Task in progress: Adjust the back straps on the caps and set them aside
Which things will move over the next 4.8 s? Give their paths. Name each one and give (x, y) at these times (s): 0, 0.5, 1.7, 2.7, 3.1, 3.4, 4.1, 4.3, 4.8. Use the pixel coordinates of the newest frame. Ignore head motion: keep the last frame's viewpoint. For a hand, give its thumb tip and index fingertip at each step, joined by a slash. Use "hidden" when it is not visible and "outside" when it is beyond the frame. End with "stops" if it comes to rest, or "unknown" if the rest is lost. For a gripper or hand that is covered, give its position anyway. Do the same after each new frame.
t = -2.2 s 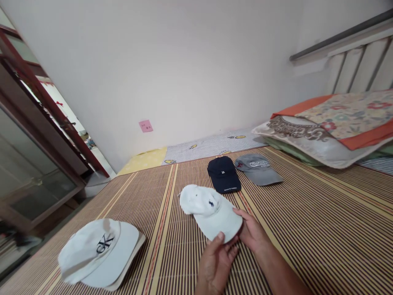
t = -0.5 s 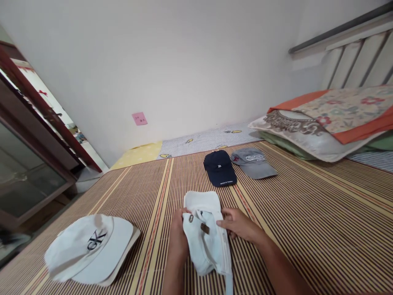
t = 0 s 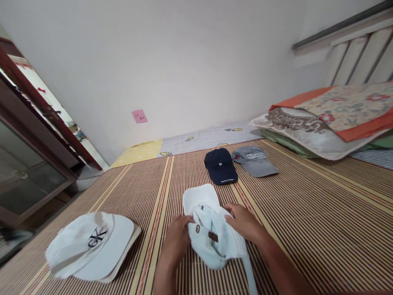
left hand: (188, 228)/(198, 227) (205, 244)/(206, 236) (196, 240)/(198, 236) unknown
right hand: (228, 217)/(223, 214) (233, 223)/(225, 219) (216, 225)/(219, 231) (228, 213)/(226, 213) (203, 223)/(192, 218) (192, 234)/(189, 231) (217, 208)/(213, 204) (224, 211)/(219, 207) (265, 245)/(262, 250)

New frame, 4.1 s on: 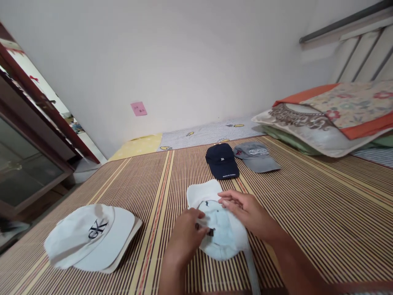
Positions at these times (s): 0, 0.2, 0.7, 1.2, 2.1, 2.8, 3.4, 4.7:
pale blue baseball cap with small dark logo: (216, 220) (215, 219) (217, 221) (215, 218) (212, 216) (213, 213) stops
left hand: (203, 227)/(205, 217) (204, 234)/(207, 228) (201, 221)/(201, 220) (204, 223)/(201, 225) (204, 220)/(202, 223) (205, 217)/(202, 219) (208, 215)/(205, 219) (208, 216)/(208, 224)
right hand: (221, 202)/(216, 197) (228, 204)/(222, 201) (267, 238)/(264, 243) (246, 273)/(245, 284) (220, 216)/(217, 214) (211, 212)/(211, 209) (214, 206)/(219, 216) (216, 222)/(220, 229)

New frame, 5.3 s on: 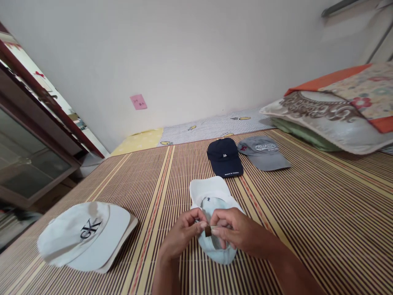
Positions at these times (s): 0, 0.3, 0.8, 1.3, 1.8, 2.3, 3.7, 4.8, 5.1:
left hand: (208, 223)/(205, 228) (207, 227)/(206, 229) (211, 230)/(207, 232) (208, 230)/(204, 231) (210, 230)/(206, 232) (206, 224)/(205, 228) (205, 229)/(198, 231) (202, 226)/(196, 231) (201, 225)/(196, 230)
right hand: (213, 232)/(216, 236) (223, 231)/(223, 234) (216, 235)/(217, 241) (223, 231)/(222, 237) (215, 232)/(217, 235) (227, 219)/(225, 225) (214, 241)/(206, 232) (214, 236)/(204, 232) (213, 235)/(205, 232)

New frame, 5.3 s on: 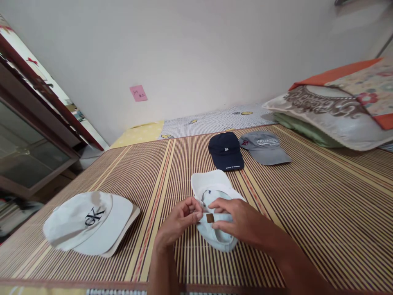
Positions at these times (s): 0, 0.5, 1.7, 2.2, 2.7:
left hand: (204, 213)/(201, 214) (215, 221)/(210, 220) (213, 220)/(211, 218) (214, 219)/(209, 217) (212, 214)/(209, 215)
right hand: (219, 225)/(209, 217) (221, 225)/(223, 227) (218, 218)/(223, 225) (212, 222)/(219, 224) (212, 216)/(223, 220)

